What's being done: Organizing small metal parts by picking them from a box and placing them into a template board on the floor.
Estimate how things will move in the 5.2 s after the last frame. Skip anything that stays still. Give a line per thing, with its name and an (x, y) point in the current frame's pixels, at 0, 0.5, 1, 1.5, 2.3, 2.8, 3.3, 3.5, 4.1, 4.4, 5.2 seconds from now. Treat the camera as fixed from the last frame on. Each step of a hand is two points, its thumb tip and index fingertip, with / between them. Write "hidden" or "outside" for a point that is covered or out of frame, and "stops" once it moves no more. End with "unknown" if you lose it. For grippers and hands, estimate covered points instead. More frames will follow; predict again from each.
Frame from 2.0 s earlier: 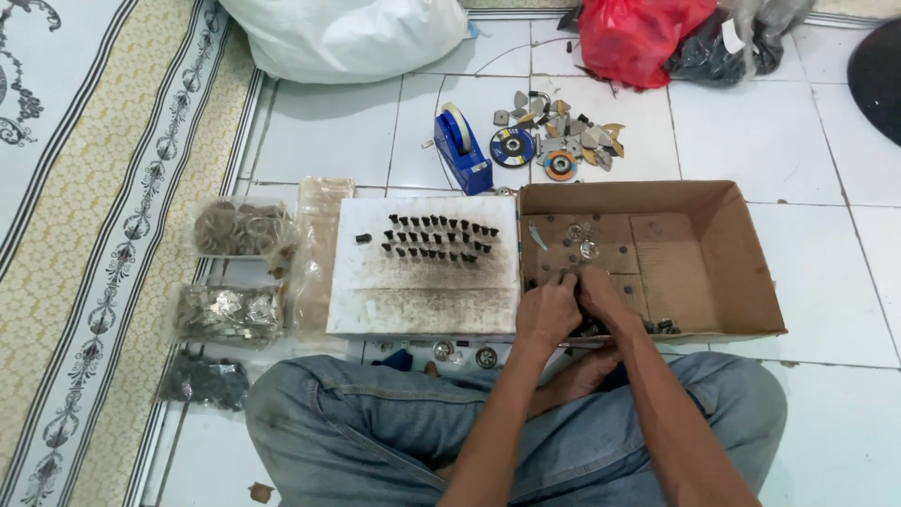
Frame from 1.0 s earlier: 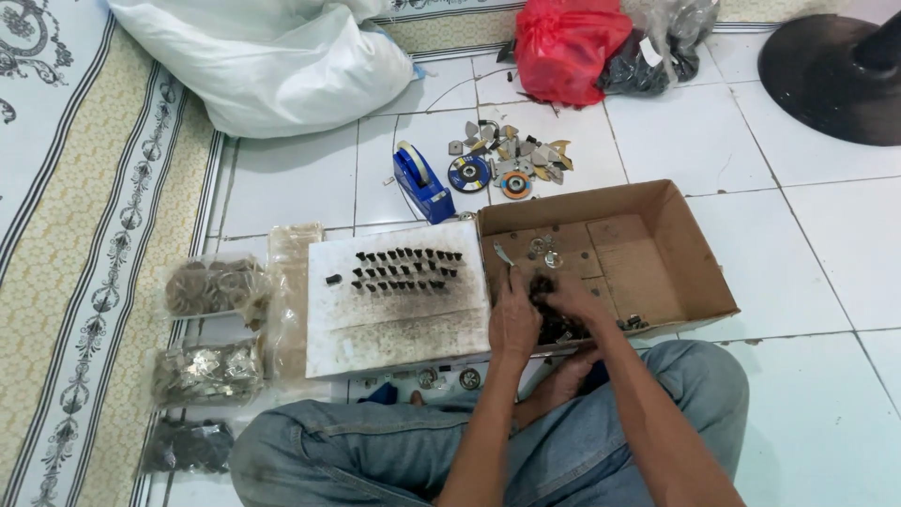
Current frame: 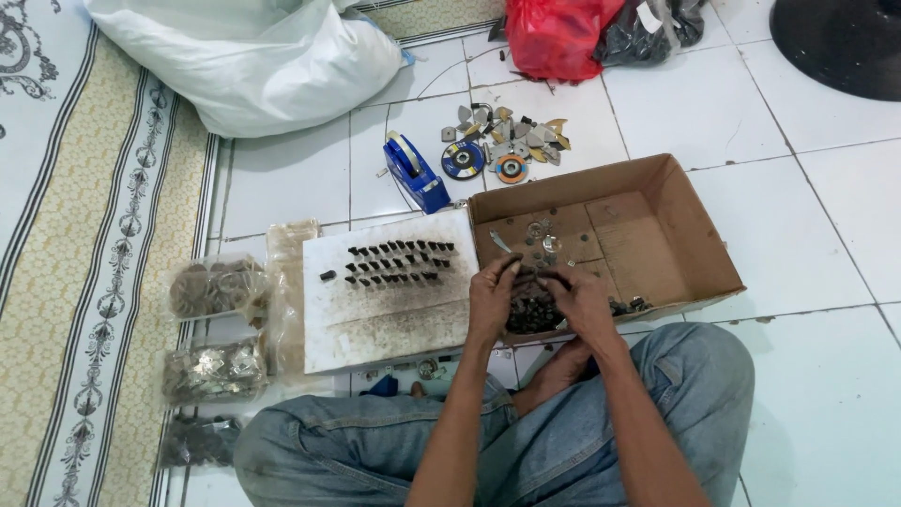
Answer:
small black metal part: (542, 279) (542, 269) (540, 265) (535, 266) (532, 263) (529, 266) (526, 269) (526, 270) (526, 276) (515, 280) (338, 293)
left hand: (520, 266)/(523, 257) (504, 258)/(507, 259) (525, 271)/(521, 264) (524, 275)/(521, 268) (520, 273)/(519, 267) (520, 274)/(520, 270) (522, 272)/(521, 269) (523, 274)/(521, 270) (524, 279)/(521, 272) (512, 284)/(513, 277) (343, 319)/(333, 295)
right hand: (543, 278)/(542, 265) (547, 271)/(548, 265) (552, 264)/(555, 255) (549, 264)/(548, 257) (544, 264)/(542, 255) (544, 266)/(543, 260) (538, 268)/(540, 262) (538, 270)/(539, 268) (543, 276)/(537, 271) (523, 281)/(523, 275) (349, 287)/(337, 286)

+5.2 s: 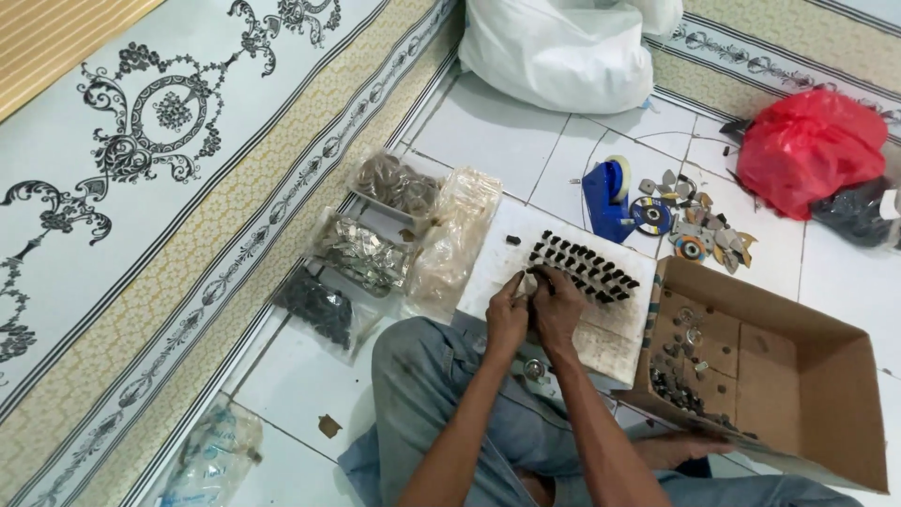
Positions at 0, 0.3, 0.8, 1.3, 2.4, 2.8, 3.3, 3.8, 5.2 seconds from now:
small black metal part: (532, 275) (523, 266) (521, 269) (513, 270) stops
left hand: (520, 297)/(520, 272) (512, 293)/(514, 265) (511, 296)/(508, 272) (610, 347)/(616, 335) (646, 374)/(646, 384) (645, 375)/(643, 385) (644, 377)/(644, 391) (647, 377)/(647, 391) (705, 358)/(706, 348)
right hand: (545, 276)/(537, 268) (530, 269)/(522, 259) (527, 272)/(525, 257) (624, 348)/(616, 338) (666, 384)/(671, 383) (672, 378)/(675, 373) (632, 387)/(634, 363) (631, 381)/(638, 371) (731, 361)/(734, 354)

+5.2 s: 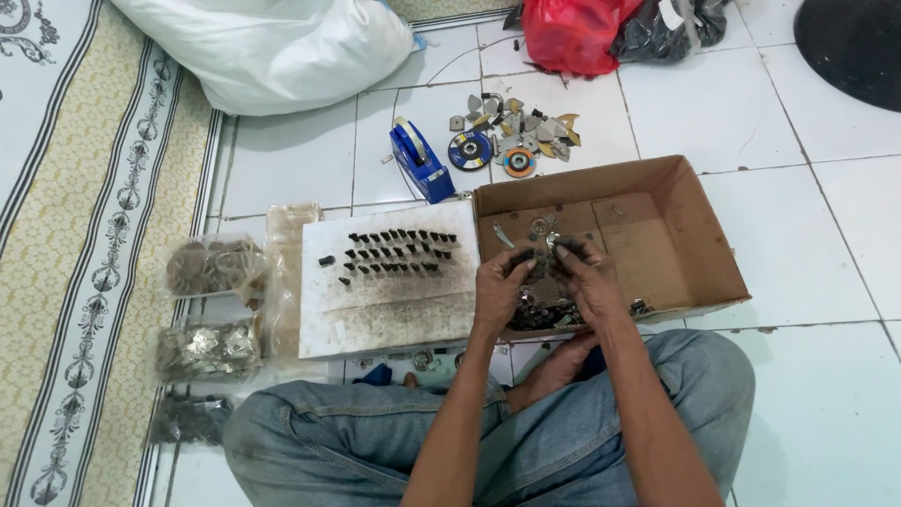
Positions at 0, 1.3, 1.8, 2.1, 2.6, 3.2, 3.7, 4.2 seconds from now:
small black metal part: (558, 248) (537, 254) (538, 258) (545, 268) (492, 286) (351, 272) (351, 274) (356, 278)
left hand: (534, 262)/(533, 251) (530, 260)/(530, 254) (532, 263)/(532, 256) (538, 273)/(540, 266) (476, 298)/(479, 283) (342, 312)/(329, 285) (342, 315)/(327, 288) (484, 276)/(486, 260)
right hand: (557, 251)/(560, 242) (547, 253)/(553, 244) (541, 263)/(541, 253) (542, 265)/(547, 261) (495, 291)/(494, 278) (343, 277)/(332, 268) (342, 281)/(332, 270) (531, 275)/(540, 265)

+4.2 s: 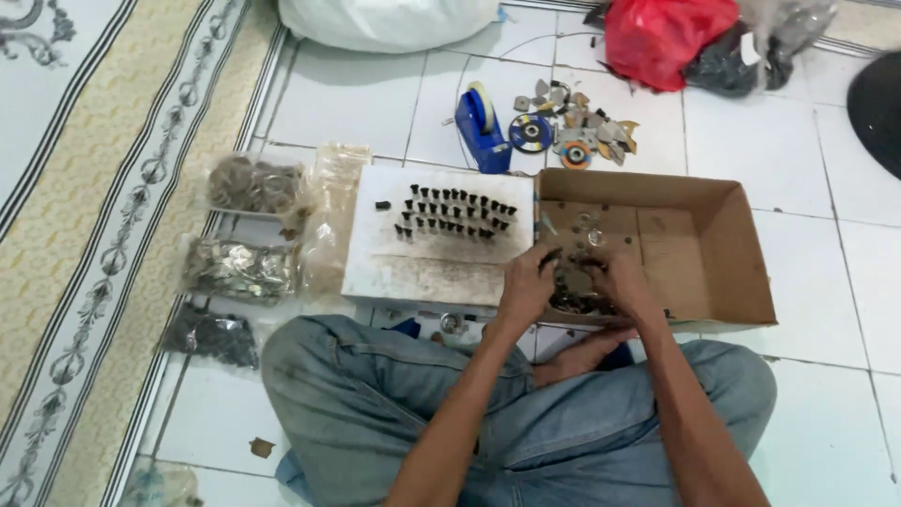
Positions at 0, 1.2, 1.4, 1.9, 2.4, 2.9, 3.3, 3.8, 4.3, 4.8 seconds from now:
left hand: (552, 258)/(555, 244) (570, 272)/(578, 243) (583, 269)/(584, 243) (596, 257)/(593, 246) (583, 276)/(589, 260) (582, 272)/(587, 261) (587, 271)/(595, 255) (588, 250)/(589, 240) (589, 250)/(589, 244) (587, 256)/(586, 251)
right hand: (580, 270)/(589, 262) (578, 282)/(573, 269) (600, 266)/(598, 254) (590, 255)/(588, 258) (588, 296)/(590, 296) (580, 276)/(585, 257) (605, 265)/(604, 249) (615, 249)/(616, 241) (603, 249)/(602, 243) (599, 253)/(601, 248)

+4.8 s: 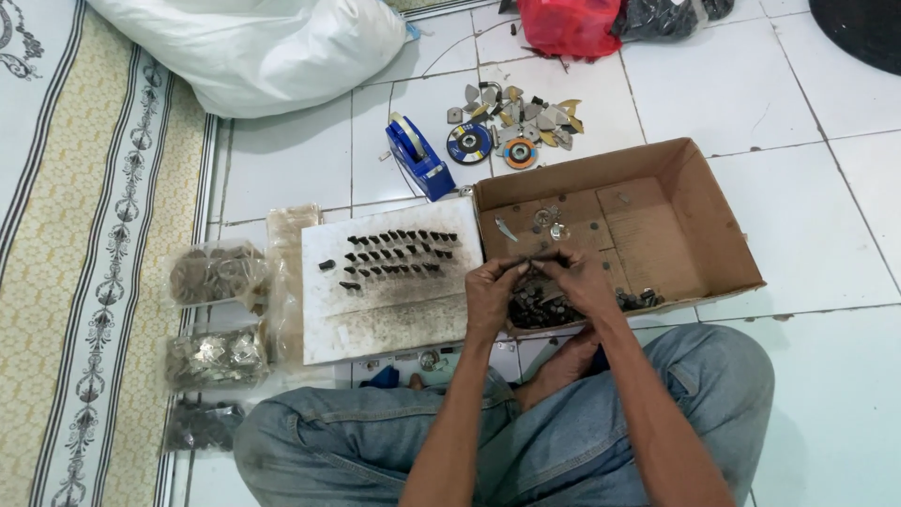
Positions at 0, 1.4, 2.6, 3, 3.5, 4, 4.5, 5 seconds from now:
small black metal part: (531, 262) (367, 279) (372, 287) stops
left hand: (524, 266)/(523, 260) (355, 324)/(338, 294) (430, 297)/(431, 278) (519, 291)/(525, 273) (524, 289)/(527, 270) (537, 281)/(532, 281) (520, 288)/(521, 266) (521, 287)/(525, 264)
right hand: (535, 260)/(535, 254) (356, 288)/(348, 277) (474, 264)/(471, 254) (569, 298)/(574, 290) (539, 277)/(543, 275) (549, 273)/(552, 259) (545, 274)/(554, 267) (546, 273)/(546, 265)

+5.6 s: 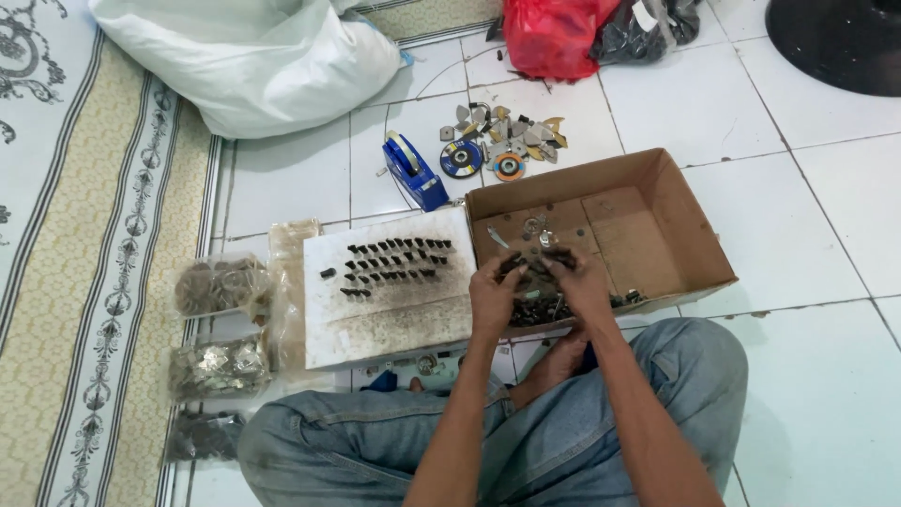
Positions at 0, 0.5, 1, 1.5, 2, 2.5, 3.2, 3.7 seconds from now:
small black metal part: (542, 256) (536, 259) (532, 265) (539, 275) (451, 307) (366, 284) stops
left hand: (521, 267)/(517, 254) (524, 269)/(523, 264) (525, 270)/(522, 265) (539, 280)/(536, 273) (450, 318)/(438, 299) (370, 320)/(354, 294) (384, 311)/(379, 292) (523, 310)/(523, 309)
right hand: (548, 259)/(550, 246) (540, 257)/(541, 249) (534, 259)/(534, 253) (548, 271)/(542, 265) (455, 304)/(447, 297) (362, 285)/(357, 280) (402, 289)/(392, 282) (574, 309)/(578, 301)

